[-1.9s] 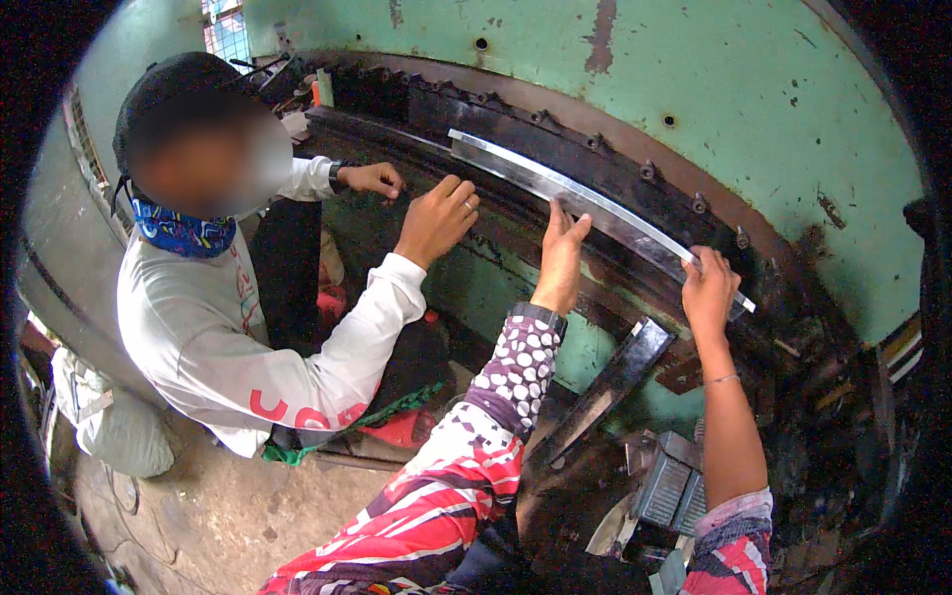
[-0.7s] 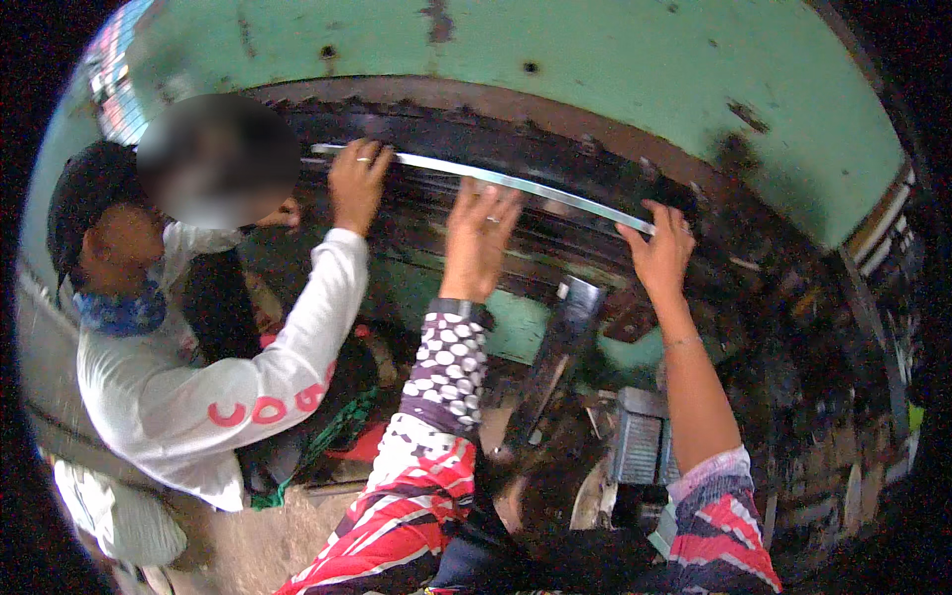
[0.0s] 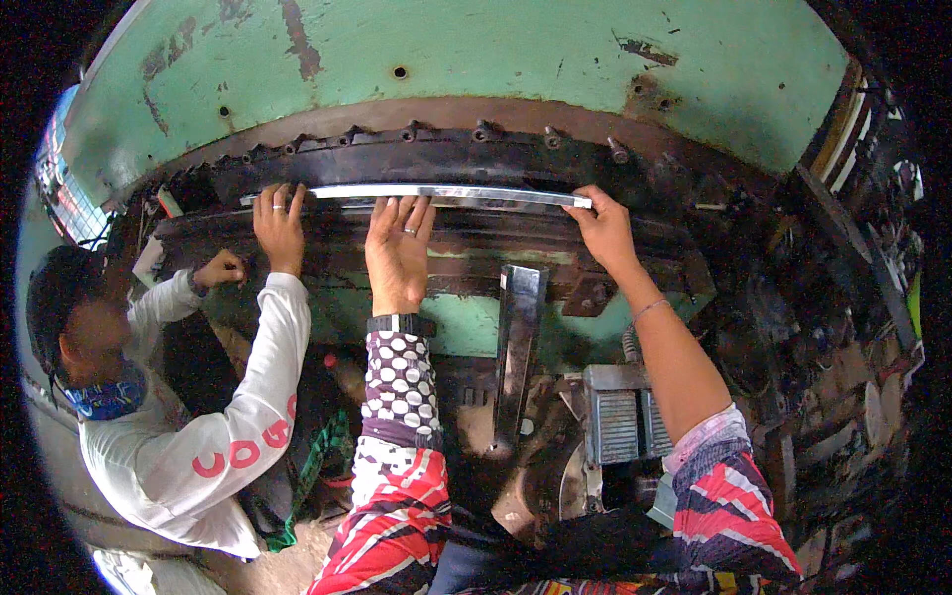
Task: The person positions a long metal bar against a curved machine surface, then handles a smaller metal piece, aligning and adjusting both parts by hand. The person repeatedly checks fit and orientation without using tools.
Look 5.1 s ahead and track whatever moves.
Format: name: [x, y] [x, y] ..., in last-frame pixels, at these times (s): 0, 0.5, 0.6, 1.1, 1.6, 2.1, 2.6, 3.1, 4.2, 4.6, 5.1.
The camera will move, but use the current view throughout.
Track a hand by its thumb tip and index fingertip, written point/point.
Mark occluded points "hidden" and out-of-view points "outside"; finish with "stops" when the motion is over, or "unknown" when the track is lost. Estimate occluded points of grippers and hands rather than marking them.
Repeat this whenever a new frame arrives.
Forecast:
long shiny folded sheet-metal channel: [416, 192] [414, 180] [412, 180] [412, 182] [390, 206] [350, 219] [354, 178] [234, 132] [284, 89] stops
left hand: [390, 205]/[390, 193] [399, 201]/[402, 187] [400, 202]/[400, 187] [400, 195]/[402, 189] [387, 215]/[384, 208] [329, 218]/[356, 193] [336, 208]/[368, 179] [345, 207]/[321, 207] [467, 222]/[430, 179] [480, 229]/[447, 188] [472, 238]/[445, 202]
right hand: [566, 208]/[574, 199] [567, 204]/[575, 194] [565, 203]/[572, 195] [573, 212]/[579, 203] [598, 280]/[560, 248] [552, 269]/[547, 225] [525, 314]/[519, 271] [505, 308]/[491, 263] [274, 580]/[255, 472] outside/[365, 503] [456, 540]/[409, 400]

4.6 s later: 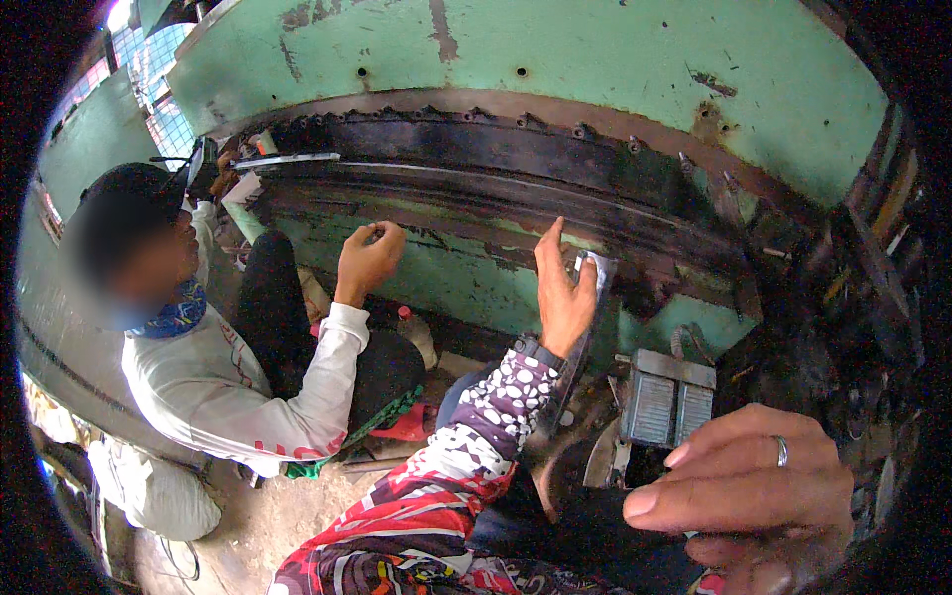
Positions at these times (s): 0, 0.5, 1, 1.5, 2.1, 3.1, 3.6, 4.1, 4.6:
left hand: [586, 263]/[558, 221] [576, 270]/[553, 232] [595, 272]/[580, 239] [604, 267]/[601, 249] [616, 259]/[614, 243] [616, 250]/[615, 236] [614, 255]/[613, 240] [613, 261]/[613, 245] [598, 246]/[597, 230]
right hand: outside/[645, 545] [670, 553]/[669, 476] [750, 397]/[768, 357] [764, 405]/[773, 389] [754, 397]/[762, 379] [750, 392]/[759, 374] [743, 394]/[752, 376] [745, 400]/[753, 383] [764, 394]/[768, 380]

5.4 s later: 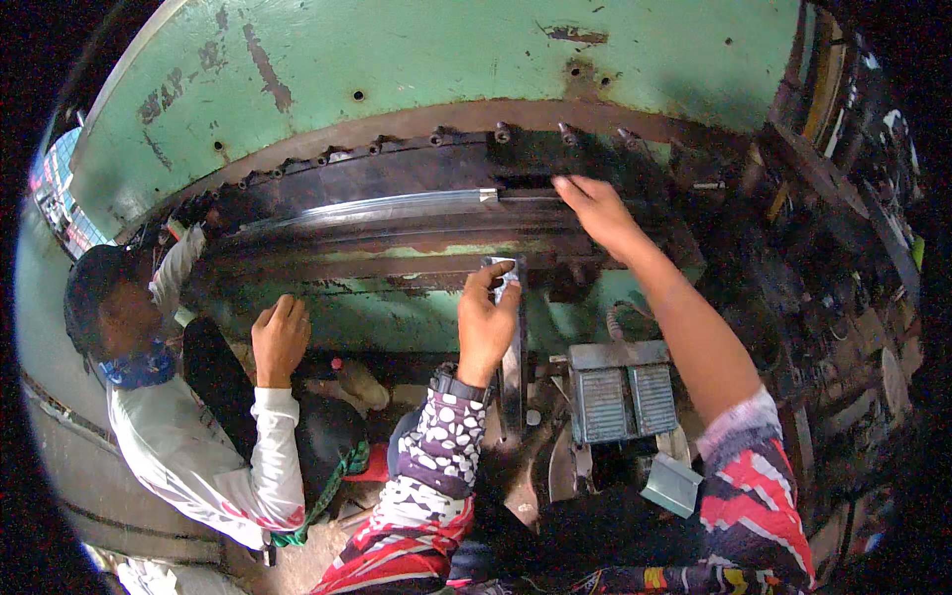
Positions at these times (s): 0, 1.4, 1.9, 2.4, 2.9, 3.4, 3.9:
left hand: [512, 285]/[506, 267] [514, 291]/[506, 275] [604, 392]/[580, 326] [649, 378]/[645, 339] [649, 385]/[648, 347] [654, 381]/[650, 350] [648, 392]/[644, 363]
right hand: [557, 184]/[554, 189] [489, 165]/[486, 175] [463, 155]/[461, 163] [485, 164]/[481, 175] [484, 169]/[481, 178] [497, 170]/[495, 180] [500, 179]/[497, 187]

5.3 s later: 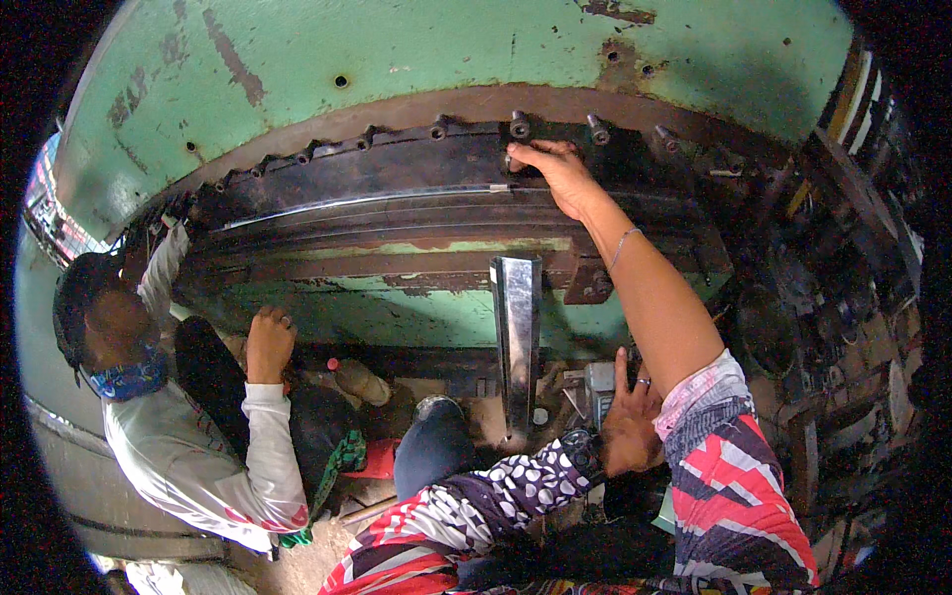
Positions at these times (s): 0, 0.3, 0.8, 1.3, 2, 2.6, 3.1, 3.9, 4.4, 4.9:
left hand: [692, 431]/[686, 366] [663, 429]/[676, 367] [671, 440]/[682, 378] [664, 442]/[677, 376] unknown
right hand: [511, 147]/[511, 166] [511, 148]/[511, 166] [511, 148]/[511, 166] [512, 150]/[511, 164] [521, 150]/[521, 157] [527, 150]/[528, 156] [531, 152]/[530, 159] [529, 158]/[529, 161] [523, 155]/[525, 161] [515, 163]/[517, 167]

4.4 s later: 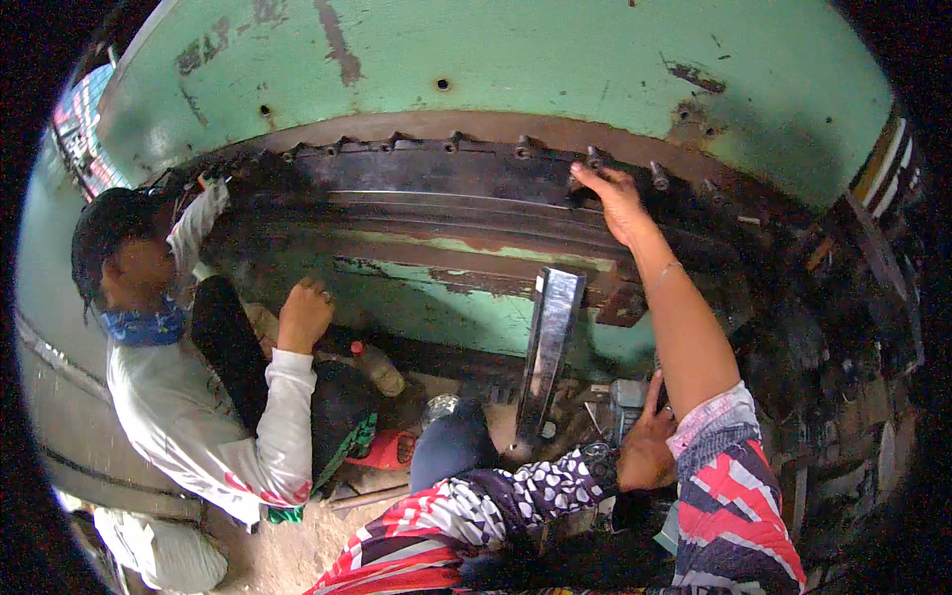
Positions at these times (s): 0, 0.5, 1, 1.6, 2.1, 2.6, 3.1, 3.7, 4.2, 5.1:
left hand: [698, 456]/[703, 396] [695, 470]/[704, 406] [692, 478]/[706, 410] [653, 473]/[682, 398] [635, 468]/[668, 396] unknown

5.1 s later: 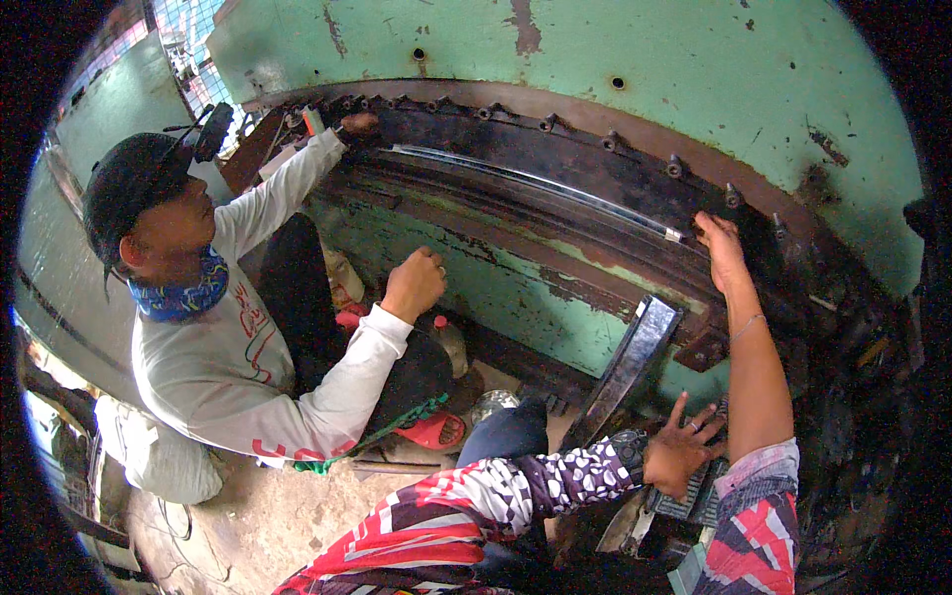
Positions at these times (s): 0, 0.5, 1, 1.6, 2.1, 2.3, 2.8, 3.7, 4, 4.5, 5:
long shiny folded sheet-metal channel: [543, 181] [543, 181] [543, 181] [543, 181] [543, 181] [543, 181] [543, 181] [495, 211] [480, 205] [498, 202] [510, 199]
right hand: [698, 213]/[693, 216] [696, 213]/[689, 216] [688, 215]/[686, 220] [690, 212]/[687, 217] [690, 215]/[680, 216] [691, 213]/[684, 211] [692, 222]/[680, 227] [641, 254]/[641, 239] [641, 252]/[643, 237] [632, 258]/[638, 231] [682, 245]/[683, 240]

